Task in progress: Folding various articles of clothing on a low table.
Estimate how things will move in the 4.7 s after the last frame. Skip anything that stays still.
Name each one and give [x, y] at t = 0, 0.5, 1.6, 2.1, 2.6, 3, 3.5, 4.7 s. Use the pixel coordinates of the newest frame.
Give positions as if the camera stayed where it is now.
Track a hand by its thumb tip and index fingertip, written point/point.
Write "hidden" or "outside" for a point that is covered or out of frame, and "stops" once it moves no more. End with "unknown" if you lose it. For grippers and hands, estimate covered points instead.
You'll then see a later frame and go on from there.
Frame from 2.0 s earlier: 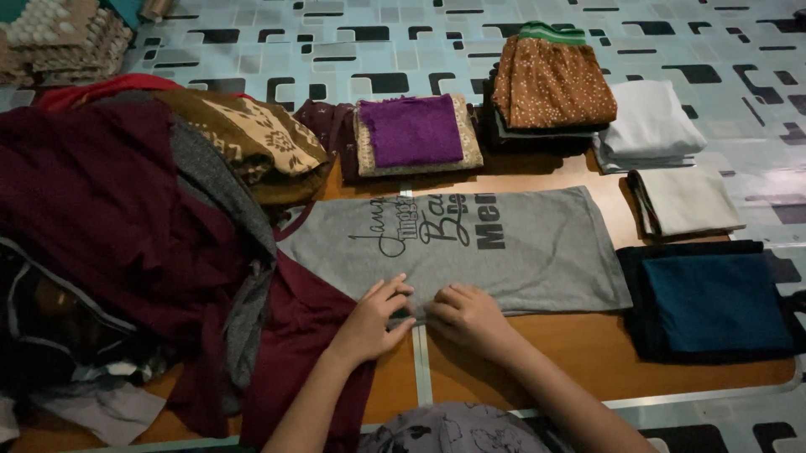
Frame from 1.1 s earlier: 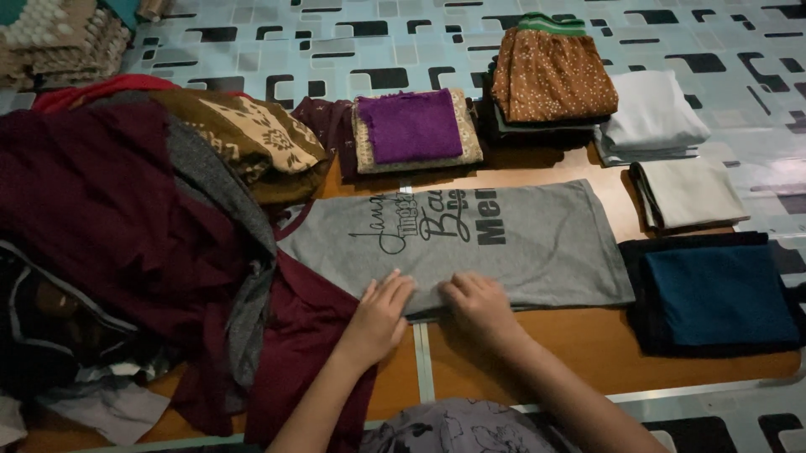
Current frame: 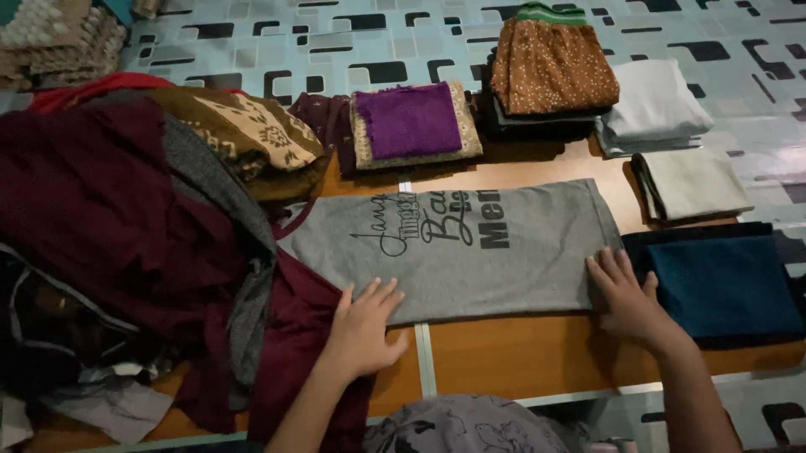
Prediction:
left hand: [402, 334]/[402, 290] [430, 315]/[405, 243] [350, 229]/[324, 198] [351, 230]/[326, 199] [346, 225]/[320, 195] [317, 202]/[313, 194] [314, 195]/[307, 192] [390, 230]/[361, 189]
right hand: [602, 310]/[584, 255] [416, 288]/[420, 242] [516, 213]/[533, 181] [362, 260]/[362, 215] [539, 200]/[556, 171] [542, 203]/[561, 173] [542, 202]/[560, 173] [580, 186]/[596, 169]

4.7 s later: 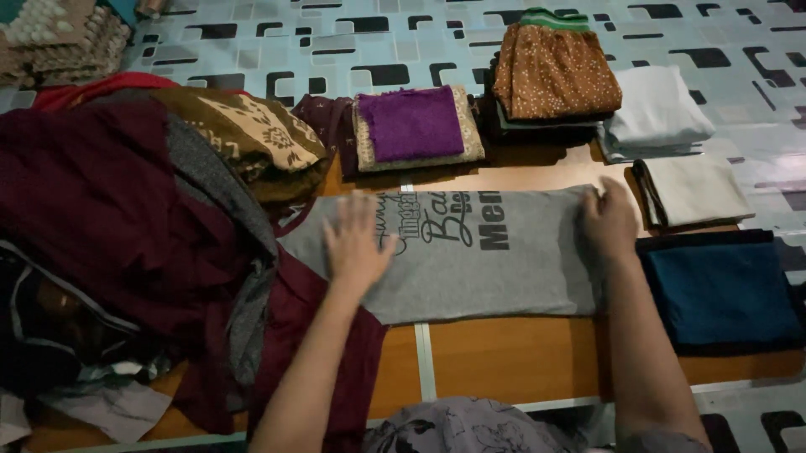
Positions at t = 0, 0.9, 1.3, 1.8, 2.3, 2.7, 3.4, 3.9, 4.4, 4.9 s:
left hand: [396, 234]/[368, 192] [435, 253]/[419, 213] [435, 253]/[420, 212] [437, 253]/[421, 212] [430, 264]/[413, 210] [368, 227]/[342, 196] [391, 267]/[370, 228] [378, 263]/[352, 227] [337, 278]/[300, 261] [324, 294]/[283, 294]
right hand: [586, 194]/[602, 178] [582, 189]/[600, 194] [585, 190]/[602, 196] [600, 184]/[613, 190] [418, 246]/[424, 209] [543, 221]/[562, 190] [522, 252]/[537, 215] [415, 288]/[427, 239] [510, 237]/[528, 201] [512, 237]/[532, 202]

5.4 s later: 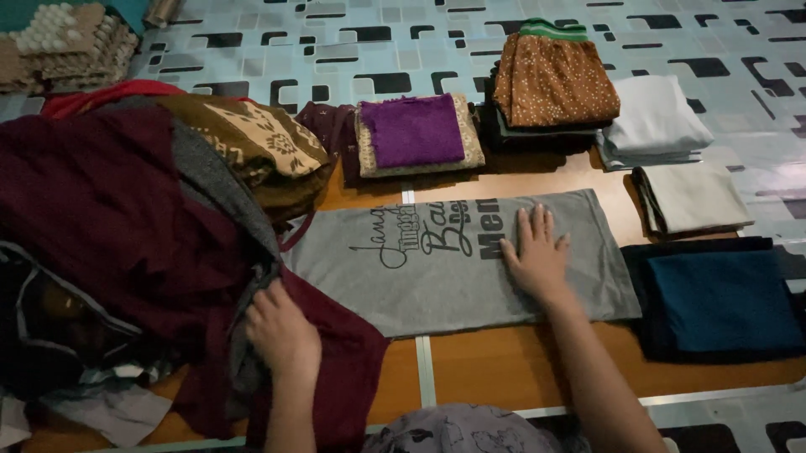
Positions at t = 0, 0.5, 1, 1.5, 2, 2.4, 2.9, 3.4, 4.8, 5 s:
left hand: [292, 315]/[279, 293] [365, 295]/[334, 260] [408, 279]/[390, 243] [420, 278]/[405, 236] [487, 302]/[488, 258] [489, 314]/[483, 261] [492, 311]/[484, 260] [502, 310]/[500, 264] [506, 314]/[500, 262] [507, 316]/[500, 262]
right hand: [502, 243]/[521, 208] [461, 272]/[471, 230] [481, 269]/[500, 229] [524, 270]/[541, 232] [635, 275]/[650, 263] [635, 291]/[644, 287] [626, 296]/[643, 296] [632, 290]/[643, 292] [652, 275]/[657, 281] [637, 282]/[647, 289]

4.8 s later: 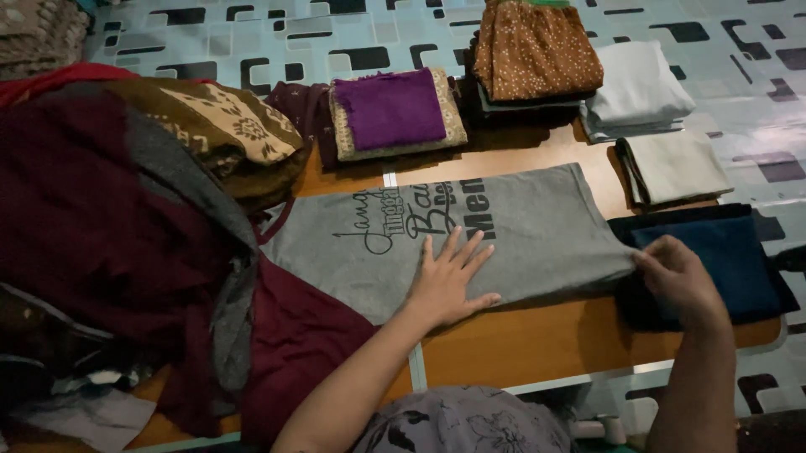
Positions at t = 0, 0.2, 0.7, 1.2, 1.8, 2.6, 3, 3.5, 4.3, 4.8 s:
left hand: [496, 298]/[488, 245] [497, 300]/[488, 245] [494, 295]/[489, 246] [498, 309]/[469, 232] [369, 257]/[340, 216] [344, 223]/[319, 192] [346, 227]/[321, 195] [327, 222]/[295, 197] [369, 223]/[344, 190] [360, 221]/[333, 189]
right hand: [638, 251]/[644, 256] [624, 258]/[634, 265] [615, 270]/[625, 265] [488, 244]/[500, 209] [545, 241]/[568, 206] [524, 201]/[540, 170] [358, 245]/[364, 199] [513, 198]/[531, 167] [497, 198]/[522, 166] [392, 223]/[396, 183]

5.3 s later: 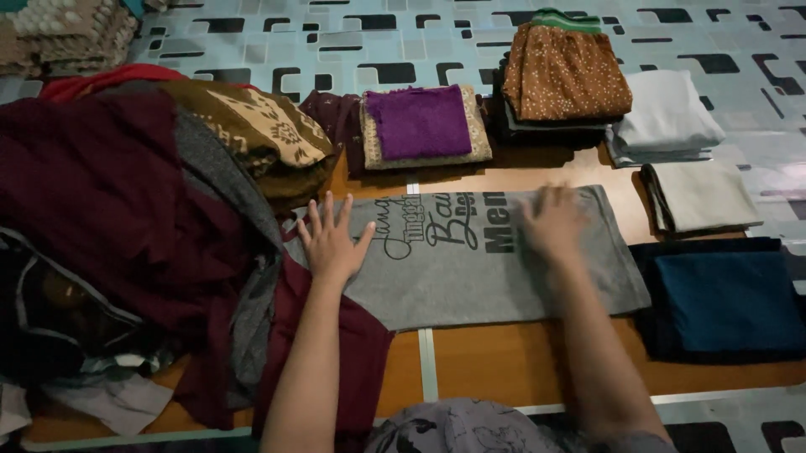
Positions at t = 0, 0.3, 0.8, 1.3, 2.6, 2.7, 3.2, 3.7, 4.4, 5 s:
left hand: [373, 226]/[346, 194] [373, 228]/[346, 196] [362, 225]/[341, 198] [325, 206]/[321, 206] [355, 240]/[332, 208] [356, 240]/[332, 208] [354, 241]/[329, 208] [448, 277]/[431, 238] [321, 278]/[300, 248] [329, 309]/[339, 305]
right hand: [522, 202]/[549, 183] [388, 248]/[393, 205] [543, 209]/[558, 182] [582, 186]/[593, 187] [529, 228]/[561, 199] [481, 241]/[507, 205] [486, 266]/[501, 225] [455, 260]/[475, 219] [492, 272]/[514, 227] [345, 415]/[305, 404]

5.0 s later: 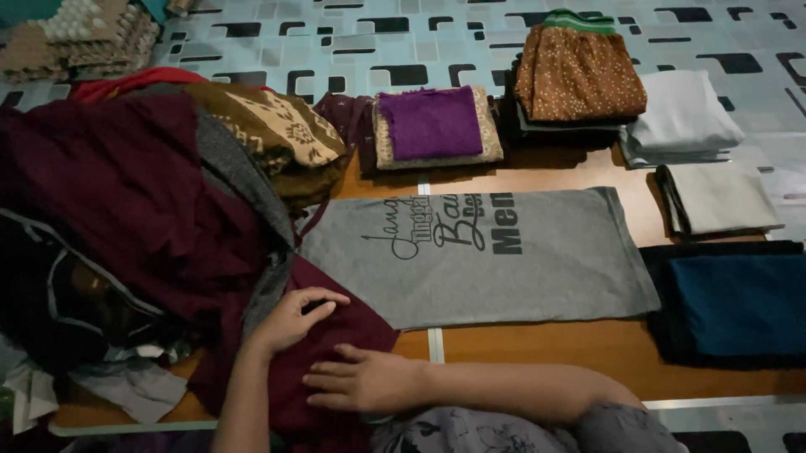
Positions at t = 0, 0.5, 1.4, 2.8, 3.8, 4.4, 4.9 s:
left hand: [335, 306]/[346, 302] [295, 277]/[311, 274] [329, 279]/[338, 275] [336, 267]/[329, 275] [338, 254]/[335, 260] [341, 250]/[326, 239] [435, 308]/[427, 294]
right hand: [349, 411]/[311, 399] [410, 254]/[388, 249] [489, 210]/[475, 203] [586, 222]/[591, 221] [620, 211]/[656, 192] [605, 224]/[633, 213] [599, 224]/[631, 213]

